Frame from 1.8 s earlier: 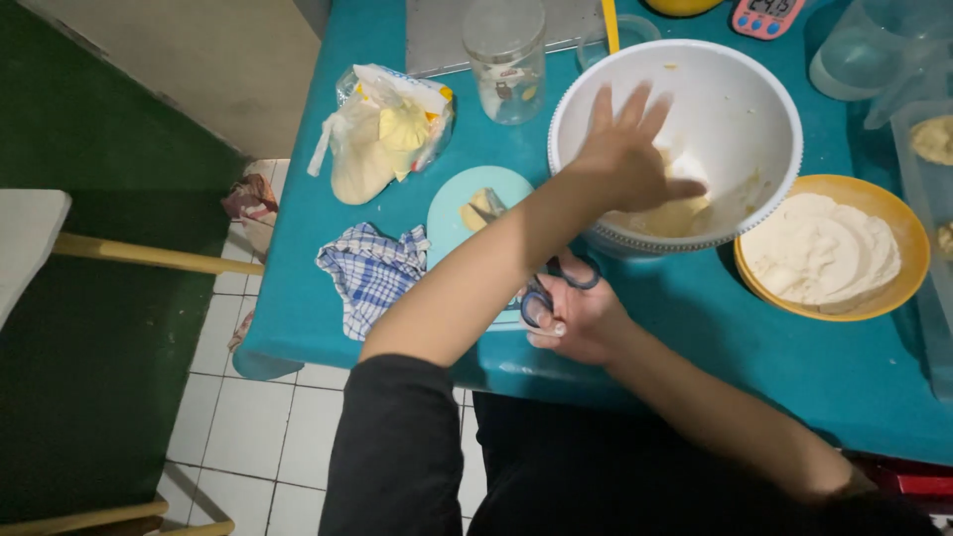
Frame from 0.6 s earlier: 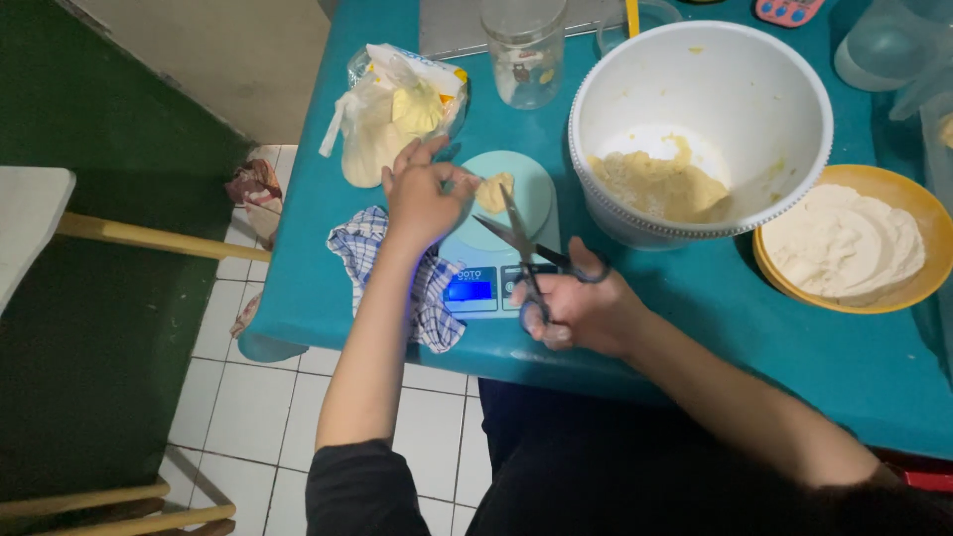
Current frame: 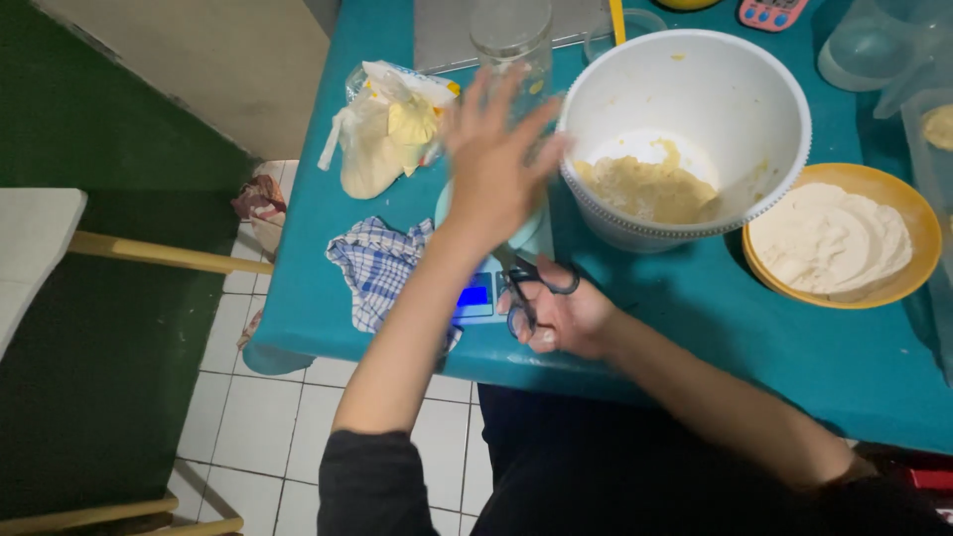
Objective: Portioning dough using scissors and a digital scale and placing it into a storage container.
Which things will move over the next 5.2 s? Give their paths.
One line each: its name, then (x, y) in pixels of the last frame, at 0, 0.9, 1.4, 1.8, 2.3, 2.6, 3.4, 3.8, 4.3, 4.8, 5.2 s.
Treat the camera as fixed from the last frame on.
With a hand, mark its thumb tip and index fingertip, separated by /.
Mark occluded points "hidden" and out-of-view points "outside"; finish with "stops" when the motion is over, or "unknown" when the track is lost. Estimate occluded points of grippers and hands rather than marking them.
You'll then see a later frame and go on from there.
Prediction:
black-handled scissors: (517, 274) (564, 264) (560, 261) (524, 237) (560, 272) (579, 270) (565, 261) (573, 276) (762, 293) outside outside
small piece of yellow dough: (493, 200) (493, 200) (491, 200) (485, 207) (488, 207) (488, 207) (488, 207) (491, 203) (740, 295) outside outside
left hand: (566, 145)/(557, 107) (487, 180)/(469, 145) (505, 207)/(502, 195) (486, 189)/(477, 188) (691, 154)/(700, 106) (703, 187)/(679, 159) (473, 202)/(459, 194) (489, 209)/(477, 203) (705, 286)/(693, 259) (726, 217)/(707, 135) (731, 229)/(714, 153)
right hand: (546, 253)/(508, 313) (616, 261)/(558, 308) (609, 255)/(554, 305) (573, 223)/(522, 279) (614, 259)/(558, 313) (636, 265)/(576, 313) (622, 257)/(562, 307) (628, 293)/(567, 331) (716, 310)/(754, 266) outside outside

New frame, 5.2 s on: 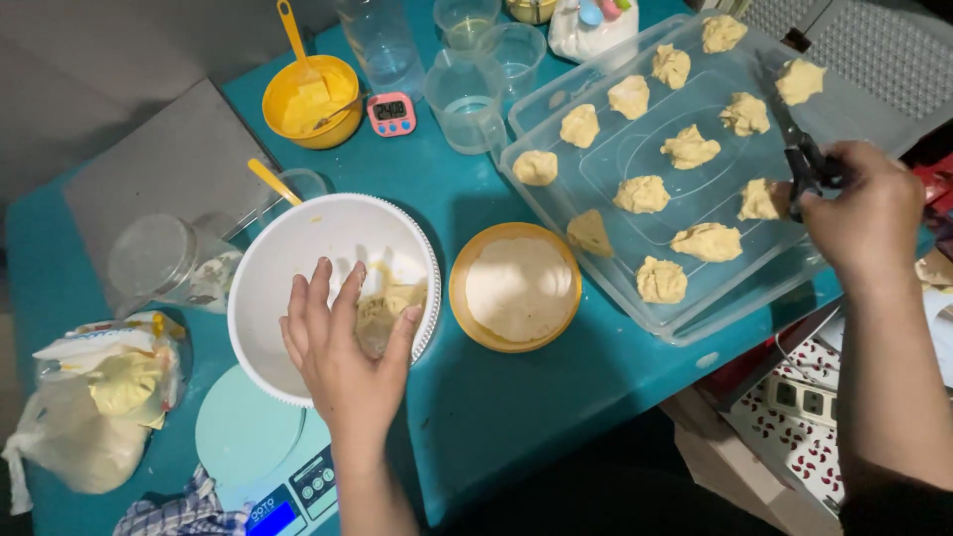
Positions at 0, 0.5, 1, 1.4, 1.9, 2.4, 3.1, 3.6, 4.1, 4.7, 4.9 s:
black-handled scissors: (798, 143) (735, 184) (682, 218) (425, 243) (385, 271) (367, 268) (431, 388) (296, 428) (254, 421) (321, 444) (335, 435)
small piece of yellow dough: (764, 199) (733, 208) hidden hidden hidden hidden hidden hidden hidden hidden hidden
small piece of yellow dough: hidden hidden hidden hidden (319, 310) (242, 290) (239, 405) (239, 405) (220, 410) (160, 467) (160, 467)
left hand: (415, 312)/(362, 268) (363, 304)/(349, 268) (355, 352)/(346, 310) (347, 329)/(351, 299) (311, 328)/(310, 298) (249, 308)/(209, 263) (211, 405)/(181, 365) (240, 385)/(224, 380) (239, 389)/(229, 392) (363, 306)/(361, 295) (364, 298)/(353, 269)

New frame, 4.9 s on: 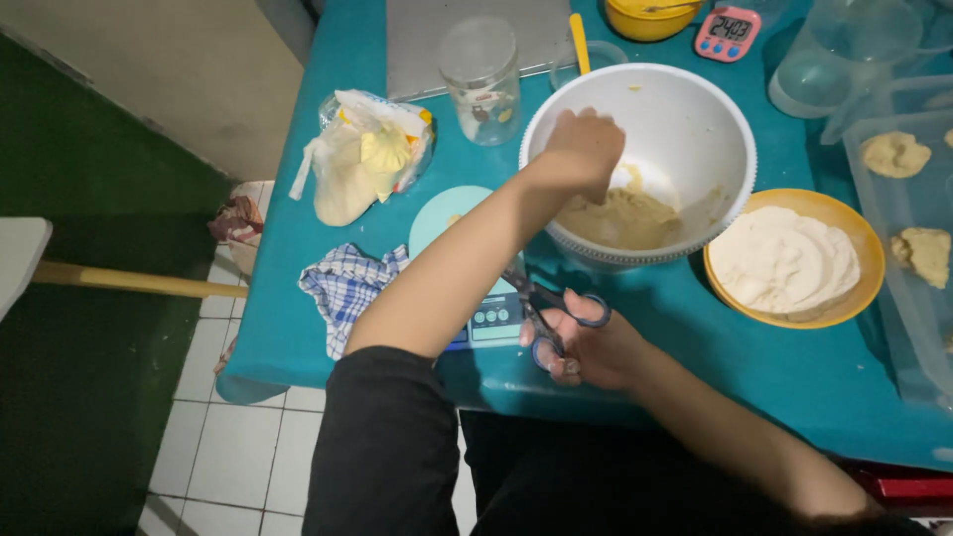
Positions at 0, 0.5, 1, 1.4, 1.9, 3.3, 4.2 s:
black-handled scissors: (533, 295) (538, 274) (530, 279) (549, 308) (577, 310) (575, 312) (759, 317)
small piece of yellow dough: (454, 220) (454, 220) (462, 228) (454, 235) (428, 200) (451, 221) (792, 320)
left hand: (593, 199)/(599, 167) (539, 137)/(537, 102) (470, 222)/(458, 202) (457, 253)/(450, 234) (429, 189)/(424, 182) (456, 225)/(435, 207) (704, 321)/(702, 261)
right hand: (575, 288)/(530, 342) (596, 272)/(537, 328) (590, 268)/(530, 331) (602, 317)/(551, 357) (636, 322)/(569, 358) (634, 327)/(568, 361) (764, 336)/(780, 284)

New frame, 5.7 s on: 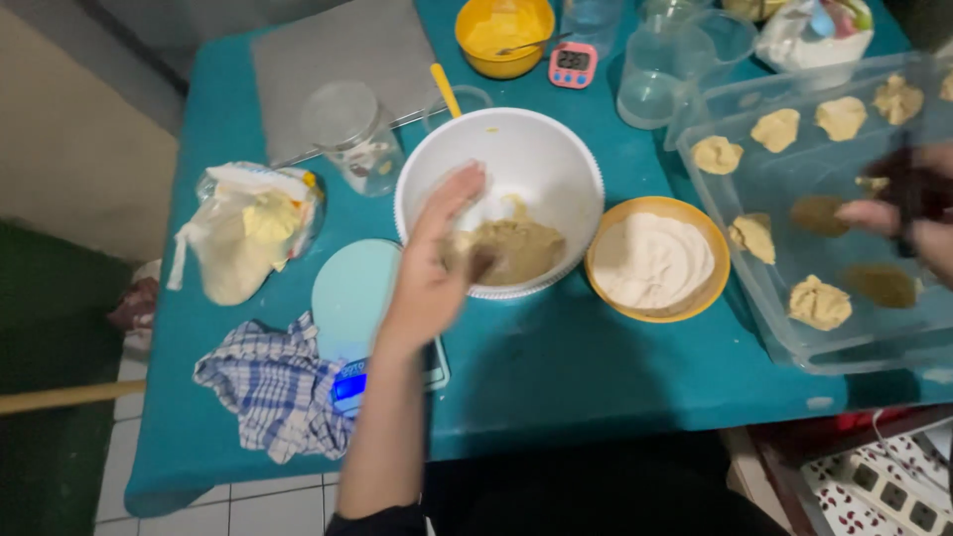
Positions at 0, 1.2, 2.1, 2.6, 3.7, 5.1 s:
black-handled scissors: hidden (543, 171) (568, 185) (533, 197) (567, 306) (419, 336)
small piece of yellow dough: hidden hidden hidden (461, 199) (365, 273) hidden
left hand: (493, 258)/(464, 177) (359, 245)/(377, 210) (443, 259)/(442, 241) (450, 215)/(451, 185) (339, 257)/(332, 228) (436, 256)/(424, 239)

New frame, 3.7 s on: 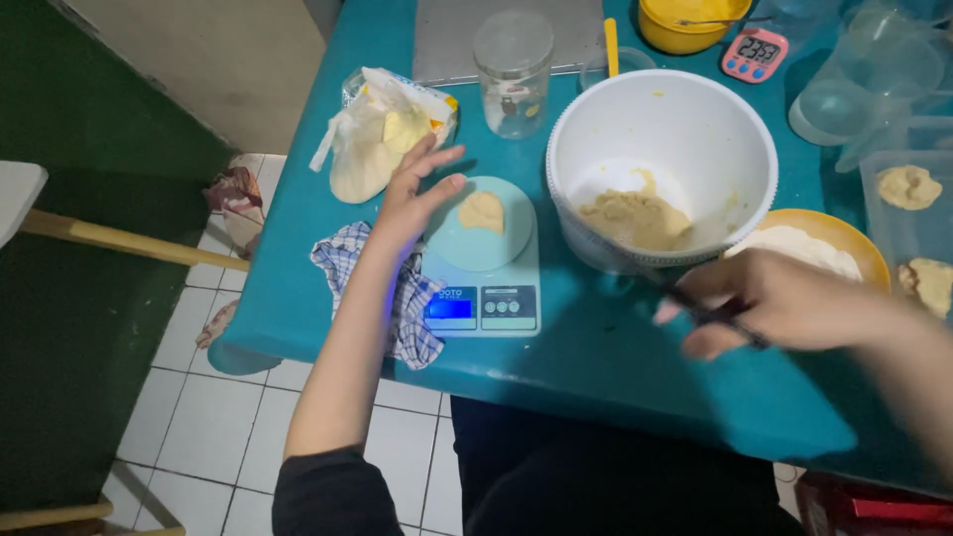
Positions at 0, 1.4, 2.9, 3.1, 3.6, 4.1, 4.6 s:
black-handled scissors: (685, 301) (521, 286) (498, 238) (503, 247) (526, 258) (512, 263) (502, 268)
left hand: (465, 188)/(464, 158) (575, 211)/(569, 190) (477, 200)/(468, 201) (479, 181)/(467, 181) (495, 169)/(477, 163) (486, 193)/(473, 190) (472, 198)/(470, 192)
right hand: (689, 349)/(679, 324) (542, 276)/(516, 325) (545, 222)/(480, 283) (524, 250)/(505, 289) (588, 253)/(510, 321) (544, 275)/(485, 310) (531, 286)/(477, 314)

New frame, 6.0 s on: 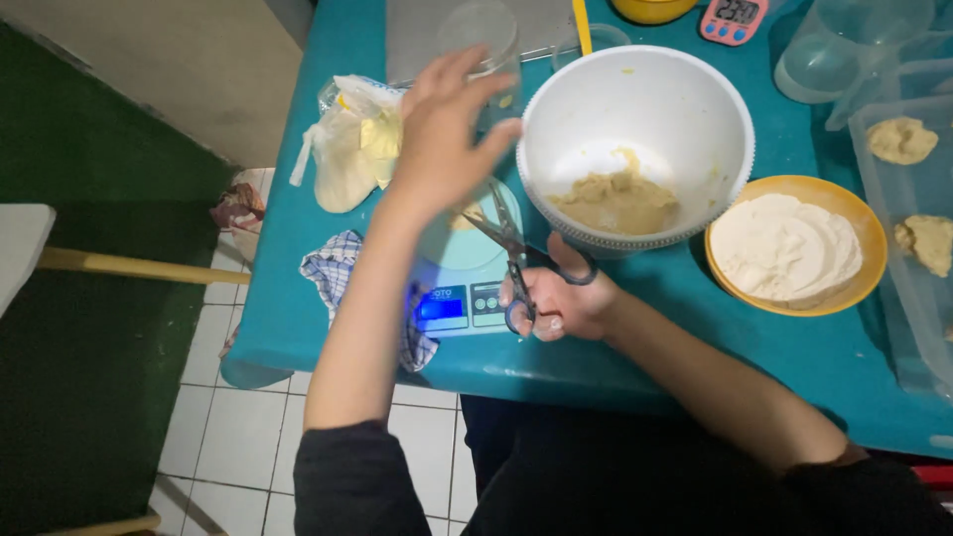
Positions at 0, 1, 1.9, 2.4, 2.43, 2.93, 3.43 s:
black-handled scissors: (517, 250) (582, 283) (594, 311) (596, 316) (595, 316) (592, 318) (592, 329)
left hand: (515, 136)/(510, 91) (470, 213)/(468, 202) (448, 198)/(445, 183) (438, 200)/(431, 177) (438, 199)/(430, 177) (437, 191)/(429, 189) (476, 228)/(469, 218)
right hand: (563, 235)/(509, 304) (645, 299)/(574, 339) (647, 345)/(586, 361) (645, 352)/(584, 365) (645, 353)/(583, 365) (642, 354)/(583, 368) (634, 409)/(582, 380)

